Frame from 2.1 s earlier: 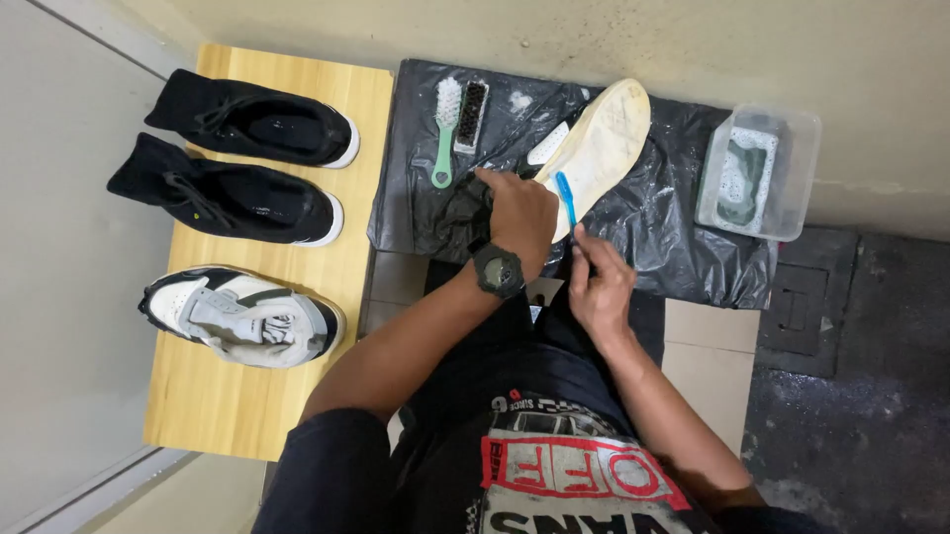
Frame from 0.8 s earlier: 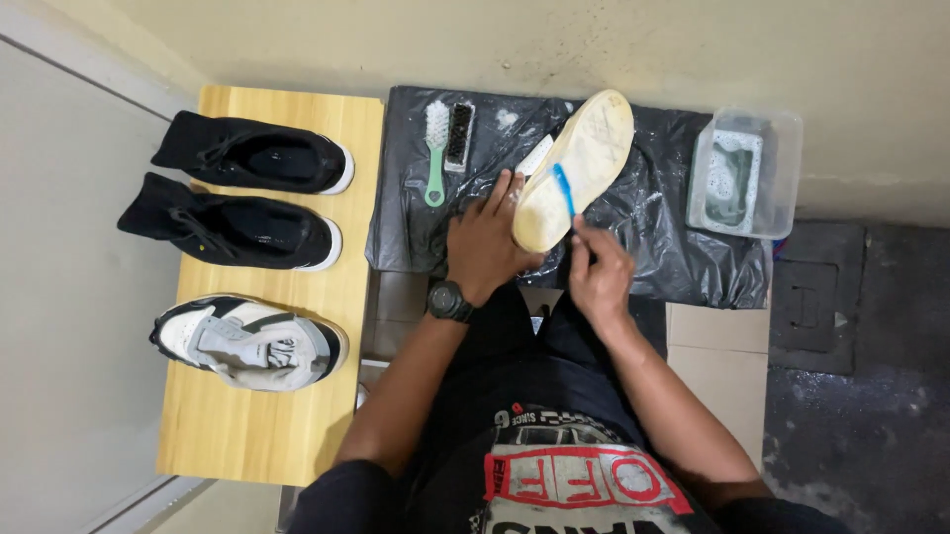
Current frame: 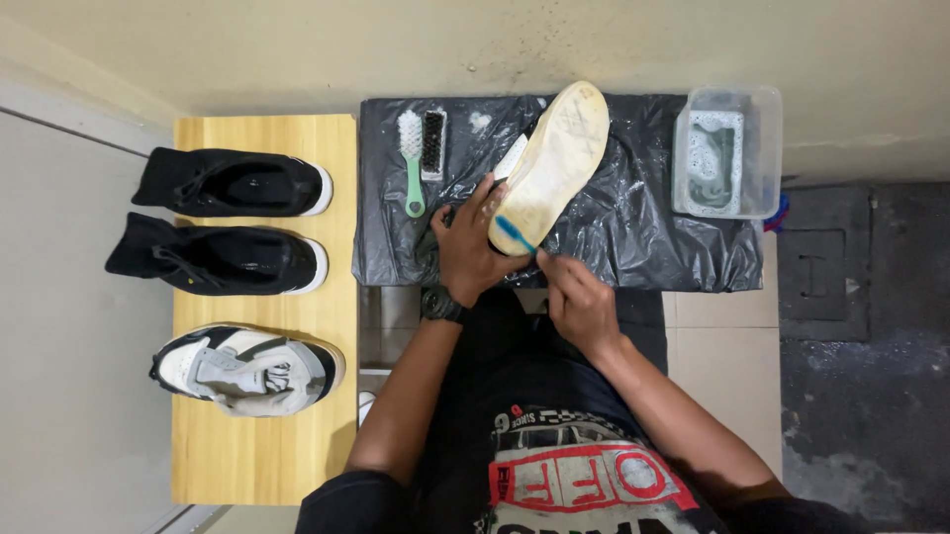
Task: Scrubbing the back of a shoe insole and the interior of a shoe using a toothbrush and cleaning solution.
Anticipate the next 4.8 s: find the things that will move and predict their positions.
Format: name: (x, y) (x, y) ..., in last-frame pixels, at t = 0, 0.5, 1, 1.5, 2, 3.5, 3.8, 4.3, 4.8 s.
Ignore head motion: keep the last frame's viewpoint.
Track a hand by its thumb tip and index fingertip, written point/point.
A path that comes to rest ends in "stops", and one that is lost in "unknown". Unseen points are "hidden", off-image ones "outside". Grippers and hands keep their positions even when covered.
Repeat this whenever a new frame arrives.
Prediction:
blue toothbrush: (530, 246) (542, 202) (526, 268) (572, 176) (538, 245) (567, 243) (603, 185) (566, 240) (537, 258)
right hand: (551, 271)/(538, 260) (557, 237)/(545, 224) (554, 292)/(541, 283) (587, 211)/(575, 198) (556, 276)/(542, 263) (578, 276)/(570, 266) (613, 218)/(605, 204) (576, 276)/(567, 265) (551, 289)/(540, 278)

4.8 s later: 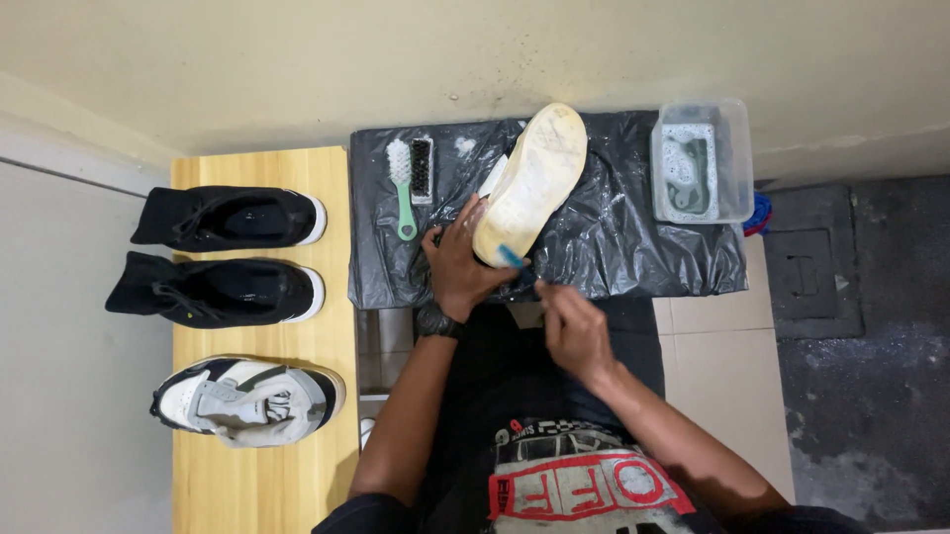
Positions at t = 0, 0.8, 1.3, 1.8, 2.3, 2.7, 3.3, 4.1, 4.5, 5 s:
blue toothbrush: (525, 271) (593, 140) (550, 171) (557, 139) (545, 189) (508, 253) (540, 207) (524, 267) (544, 225) (556, 203)
right hand: (540, 301)/(530, 290) (601, 174)/(593, 159) (569, 197)/(561, 198) (577, 166)/(567, 161) (564, 219)/(553, 217) (539, 269)/(526, 269) (560, 235)/(549, 231) (555, 280)/(536, 277) (569, 248)/(554, 242) (580, 234)/(567, 228)

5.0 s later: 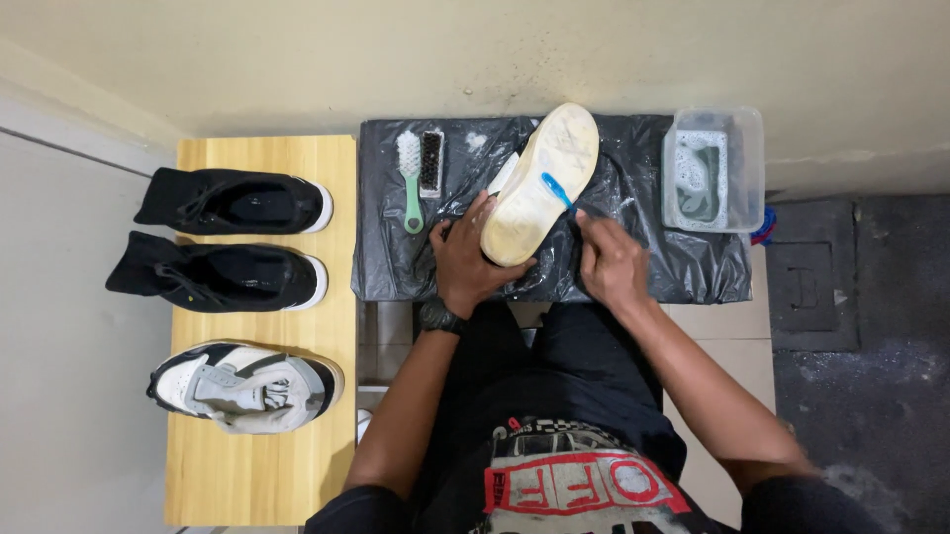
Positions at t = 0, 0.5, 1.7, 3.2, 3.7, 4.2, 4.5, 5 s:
blue toothbrush: (567, 202) (524, 284) (567, 240) (579, 180) (592, 139) (570, 186) (577, 140) (565, 154)
right hand: (590, 234)/(577, 228) (543, 311)/(531, 306) (585, 272)/(574, 266) (595, 216)/(584, 199) (602, 171)/(592, 158) (592, 209)/(580, 206) (591, 175)/(580, 165) (583, 187)/(573, 183)

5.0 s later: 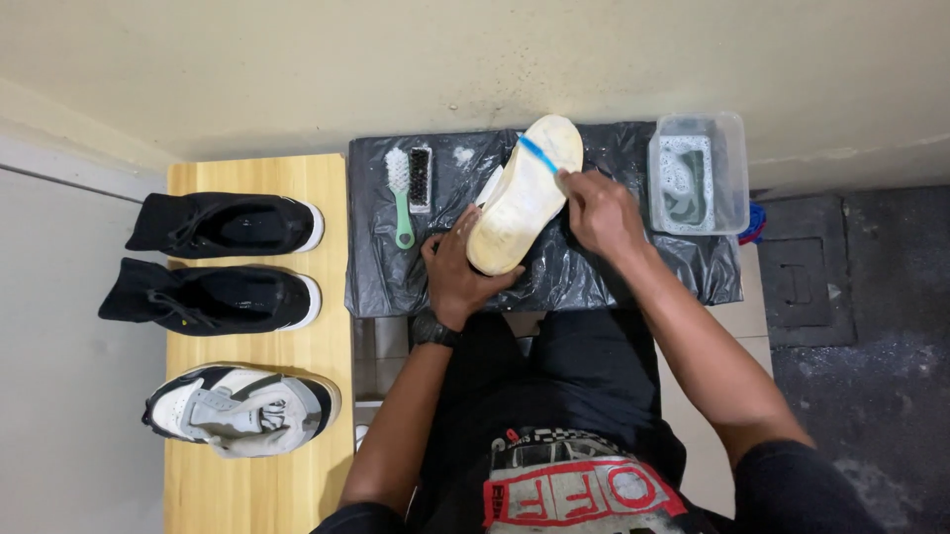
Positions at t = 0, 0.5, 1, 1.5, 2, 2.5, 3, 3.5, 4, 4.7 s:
sneaker with cream sole: (522, 194) (518, 209) (518, 211) (518, 210) (532, 216) (536, 224) stops
blue toothbrush: (551, 165) (537, 214) (588, 157) (531, 205) (565, 201) (555, 238) (568, 244) (621, 159) (557, 256) (600, 191)
left hand: (522, 267)/(476, 212) (508, 278)/(465, 220) (511, 277)/(467, 224) (509, 279)/(466, 226) (514, 294)/(499, 242) (515, 307)/(509, 261) (515, 307)/(520, 281) stops
right hand: (569, 196)/(560, 193) (563, 244)/(549, 238) (600, 186)/(589, 175) (558, 231)/(545, 233) (596, 232)/(580, 221) (591, 270)/(574, 258) (601, 277)/(587, 268) (649, 197)/(632, 185) (590, 294)/(575, 282) (624, 232)/(611, 218)

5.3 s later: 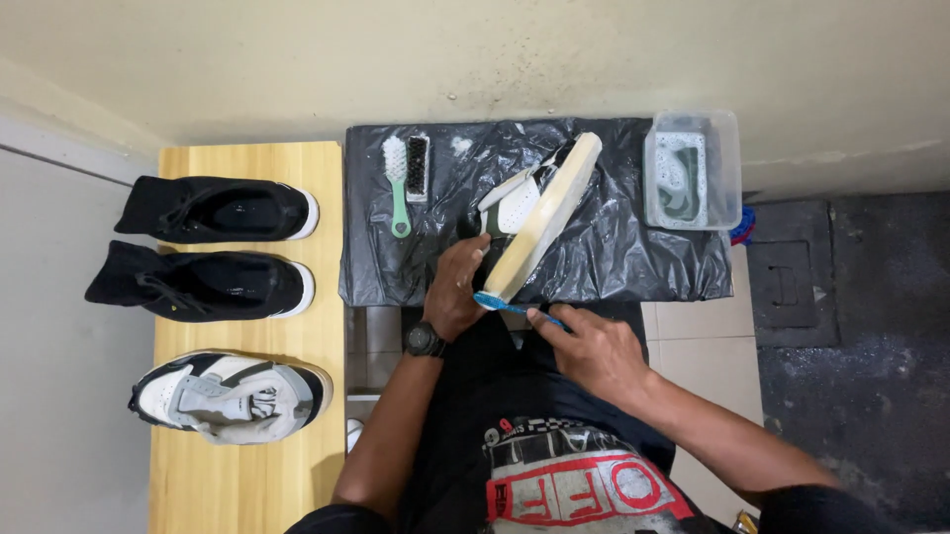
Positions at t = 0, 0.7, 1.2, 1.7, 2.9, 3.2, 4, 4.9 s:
sneaker with cream sole: (534, 215) (531, 215) (545, 200) (546, 182) (503, 207) stops
blue toothbrush: (517, 309) (567, 207) (589, 252) (607, 226) (555, 174) (499, 268) (562, 158) (503, 251)
left hand: (505, 281)/(480, 247) (517, 288)/(484, 241) (531, 272)/(527, 202) (553, 226)/(492, 157) (503, 275)/(443, 244) stops
right hand: (557, 326)/(535, 321) (600, 234)/(586, 234) (654, 267)/(629, 271) (633, 263)/(621, 251) (578, 218)/(565, 206) (527, 295)/(510, 289) (582, 199)/(572, 190) (539, 282)/(516, 271)

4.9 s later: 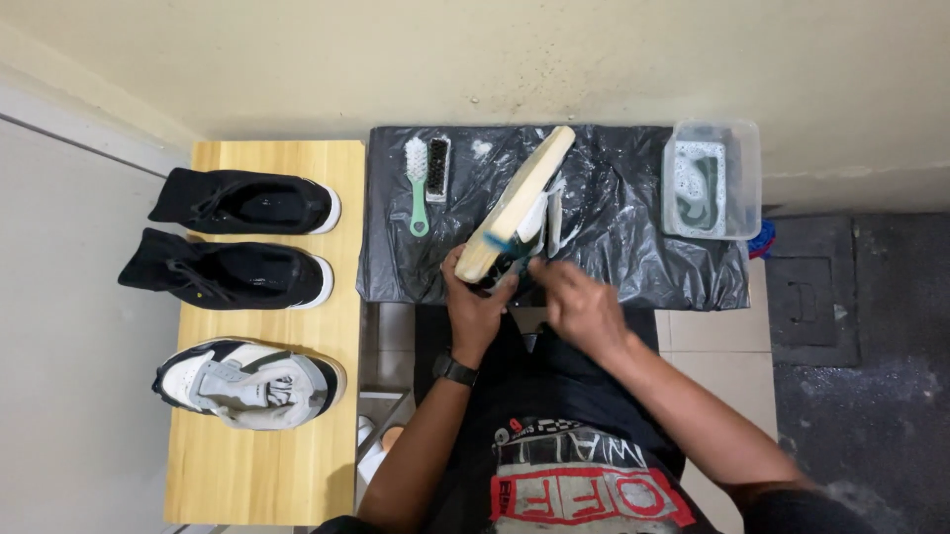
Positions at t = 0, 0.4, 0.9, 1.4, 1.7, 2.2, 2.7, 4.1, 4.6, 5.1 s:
sneaker with cream sole: (520, 211) (525, 211) (522, 210) (521, 211) (523, 212) (520, 211) (518, 212) (475, 267) (490, 257) (495, 259)
blue toothbrush: (518, 254) (590, 156) (508, 269) (525, 245) (570, 175) (524, 261) (540, 227) (562, 237) (525, 247) (561, 219)
left hand: (511, 273)/(461, 247) (513, 277)/(463, 249) (509, 275)/(460, 247) (513, 276)/(463, 248) (519, 278)/(467, 246) (517, 279)/(466, 248) (505, 273)/(463, 246) (445, 335)/(408, 296) (480, 312)/(440, 266) (476, 319)/(456, 263)
right hand: (553, 285)/(531, 274) (607, 196)/(594, 182) (541, 296)/(523, 290) (553, 274)/(536, 270) (593, 215)/(580, 207) (552, 293)/(533, 283) (569, 256)/(552, 254) (577, 272)/(575, 244) (553, 281)/(529, 254) (578, 263)/(561, 244)

